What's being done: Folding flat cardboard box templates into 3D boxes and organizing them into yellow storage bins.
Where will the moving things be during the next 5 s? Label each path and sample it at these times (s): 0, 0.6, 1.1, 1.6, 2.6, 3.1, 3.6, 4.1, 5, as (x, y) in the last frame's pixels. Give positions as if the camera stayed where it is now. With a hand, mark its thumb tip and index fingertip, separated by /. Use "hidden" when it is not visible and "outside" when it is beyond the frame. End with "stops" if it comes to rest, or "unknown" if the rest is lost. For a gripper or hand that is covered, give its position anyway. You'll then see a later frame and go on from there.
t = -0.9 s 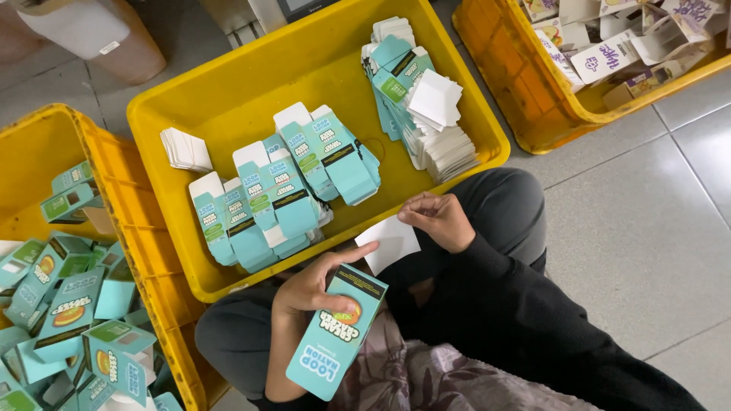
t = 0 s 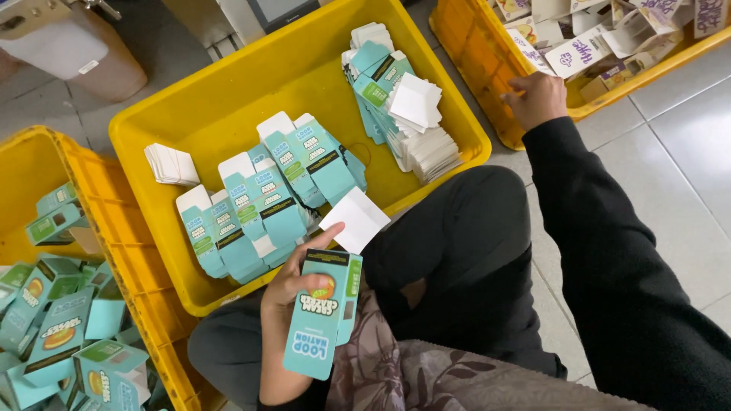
teal printed cardboard box: (326, 308) (302, 303) (300, 305) (294, 292) (300, 228) (295, 225) (274, 233) (44, 407) (28, 410)
white cardboard insert: (355, 220) (337, 210) (349, 202) (336, 206) hidden hidden (283, 237) hidden hidden
teal printed cardboard box: (311, 159) (311, 159) (311, 159) (311, 159) (311, 159) (311, 159) (311, 159) (314, 159) (283, 193)
left hand: (322, 284)/(342, 229) (309, 263)/(327, 206) (302, 272)/(321, 213) (285, 258)/(317, 201) (278, 216)/(302, 213) (281, 212)/(303, 217) (245, 222)/(272, 218) outside (331, 189)/(276, 177)
right hand: (502, 94)/(510, 93) (358, 204)/(341, 193) (358, 200)/(357, 184) (345, 215)/(338, 217) (306, 229)/(306, 238) (307, 227)/(310, 238) (316, 245)/(289, 240) (364, 186)/(363, 172) (348, 219)/(346, 216)

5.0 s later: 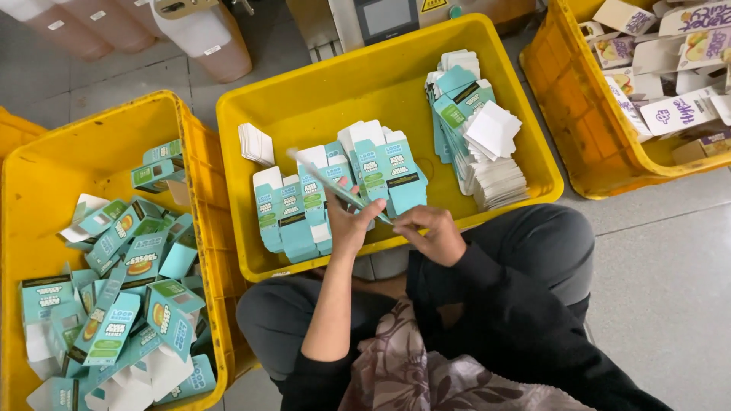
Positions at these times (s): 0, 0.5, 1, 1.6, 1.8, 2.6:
teal printed cardboard box: (345, 193) (396, 211) (401, 241) (413, 246) (417, 254) (421, 255)
left hand: (387, 198)/(337, 178) (403, 222)/(396, 225) (389, 225)/(385, 199) (421, 259)/(399, 207) (423, 265)/(409, 229) (422, 238)/(406, 226)
right hand: (397, 230)/(395, 226) (419, 223)/(422, 197) (429, 236)/(399, 217) (417, 235)/(415, 208) (418, 232)/(426, 235) (420, 225)/(427, 227)

